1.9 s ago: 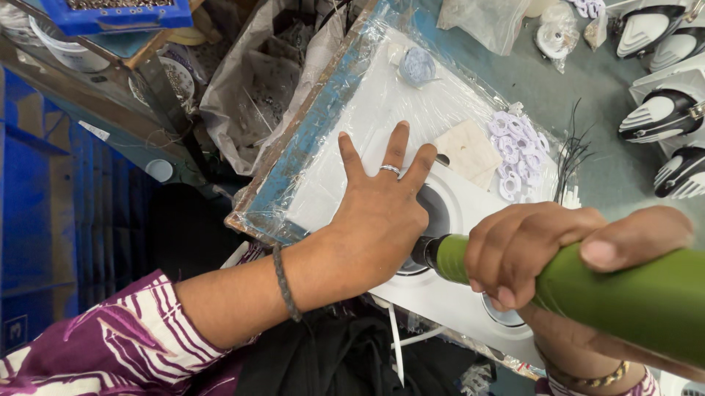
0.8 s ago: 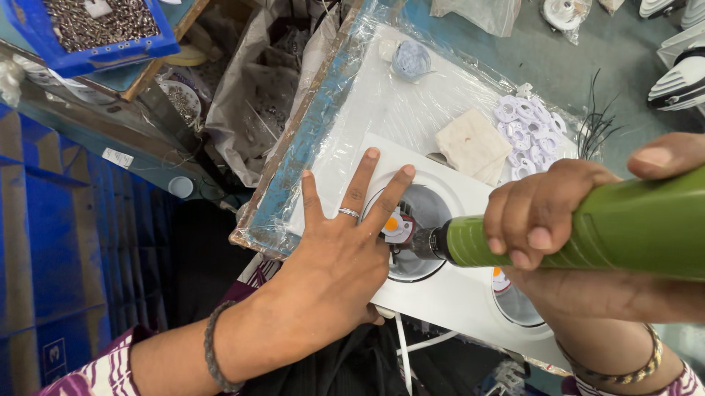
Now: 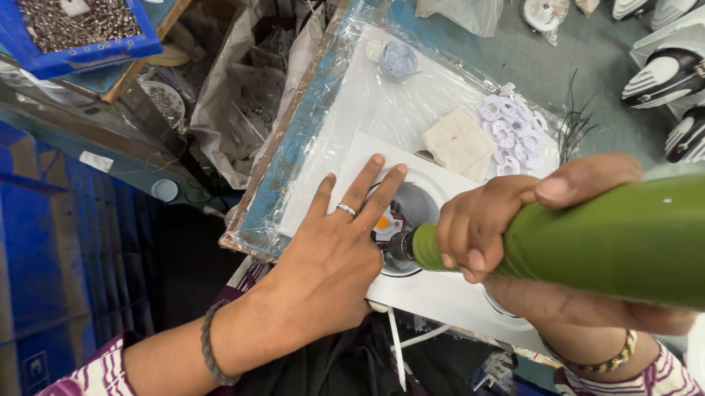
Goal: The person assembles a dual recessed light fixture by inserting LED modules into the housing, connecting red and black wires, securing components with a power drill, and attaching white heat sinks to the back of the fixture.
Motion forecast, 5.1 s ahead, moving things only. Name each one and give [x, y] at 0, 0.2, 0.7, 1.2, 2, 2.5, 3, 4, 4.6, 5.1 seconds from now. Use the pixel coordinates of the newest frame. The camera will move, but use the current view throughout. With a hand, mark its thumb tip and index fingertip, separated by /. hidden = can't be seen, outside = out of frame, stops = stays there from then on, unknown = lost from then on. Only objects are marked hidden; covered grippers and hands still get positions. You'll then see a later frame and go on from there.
white dual recessed light fixture: [456, 249] [455, 245] [443, 229] [422, 212] [412, 186] [453, 236] [398, 231] [408, 220] stops
green electric screwdriver: [562, 242] [557, 244] [577, 242] [571, 242] [527, 256] hidden hidden hidden hidden hidden
small black cable clamp: hidden hidden hidden hidden hidden hidden hidden [533, 264] [462, 261] [432, 261]
left hand: [360, 288]/[353, 264] [364, 290]/[358, 263] [364, 290]/[364, 262] [380, 286]/[377, 269] [388, 291]/[377, 276] [357, 292]/[350, 269] [269, 289]/[287, 228] [500, 283]/[509, 245] [462, 268]/[463, 256] [420, 269]/[428, 255]
right hand: outside/[554, 195] [697, 322]/[551, 204] outside/[586, 230] [648, 250]/[616, 260] [590, 267]/[599, 287] outside [489, 254]/[499, 207] [528, 270]/[533, 262] [462, 268]/[462, 252] [457, 273]/[448, 252]

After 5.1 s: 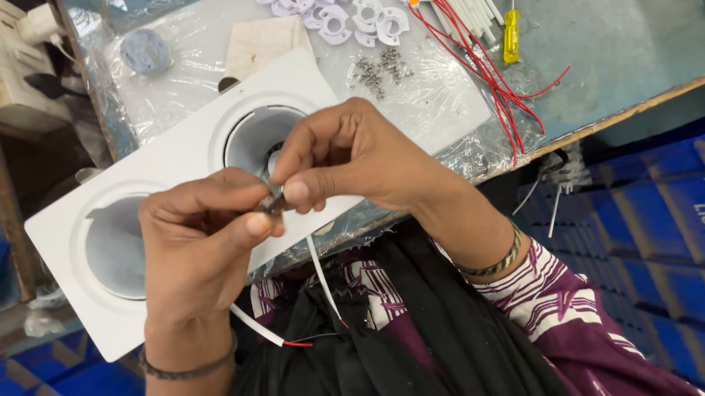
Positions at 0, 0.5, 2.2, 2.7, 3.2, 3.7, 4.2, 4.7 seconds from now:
white dual recessed light fixture: [193, 192] [193, 192] [264, 155] [276, 144] [269, 166] [257, 181] [253, 187] [250, 185]
green electric screwdriver: hidden hidden hidden hidden hidden outside [482, 6] [471, 13]
small black cable clamp: [270, 202] [283, 239] hidden hidden hidden hidden hidden hidden
left hand: [268, 219]/[263, 200] [273, 240]/[276, 221] [337, 125]/[335, 125] [340, 104]/[341, 92] [329, 136]/[328, 107] [324, 158]/[327, 136] [324, 161]/[325, 144] [331, 160]/[332, 144]
right hand: [298, 191]/[284, 176] [309, 223]/[301, 223] unknown

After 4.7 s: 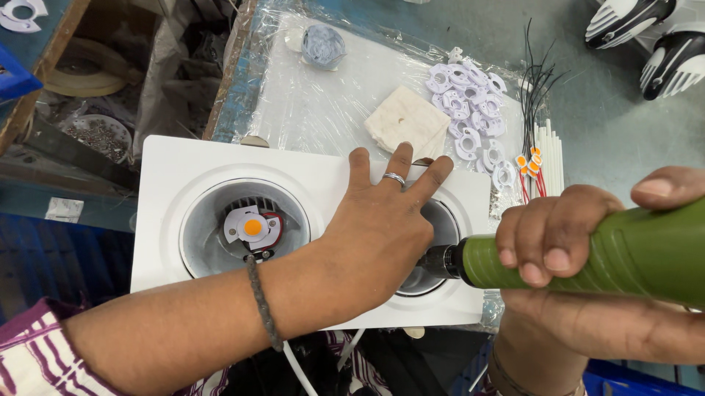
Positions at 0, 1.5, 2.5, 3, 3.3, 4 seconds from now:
green electric screwdriver: [589, 255] [606, 276] [605, 270] [599, 260] [595, 267] [600, 289]
right hand: [692, 291]/[619, 220] outside/[667, 262] [694, 259]/[623, 300] outside/[620, 229] outside/[634, 217] outside/[619, 254]

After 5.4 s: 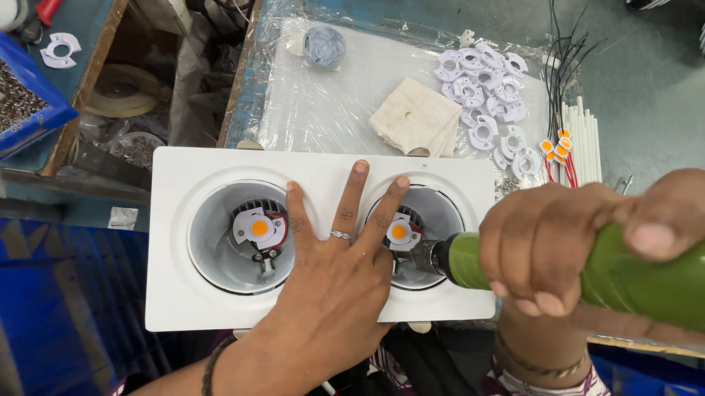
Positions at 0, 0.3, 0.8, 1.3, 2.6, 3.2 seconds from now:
white dual recessed light fixture: [324, 238] [323, 240] [324, 237] [324, 234] [342, 225] [359, 235]
green electric screwdriver: [584, 270] [578, 248] [579, 227] [583, 227] [642, 292] [614, 285]
left hand: [375, 312]/[366, 272] [378, 306]/[367, 275] [375, 309]/[367, 276] [379, 303]/[373, 269] [357, 328]/[352, 230] [326, 309]/[312, 257]
right hand: [666, 266]/[610, 255] [662, 244]/[601, 268] [672, 239]/[563, 231] [703, 264]/[551, 217] outside [693, 317]/[681, 328]

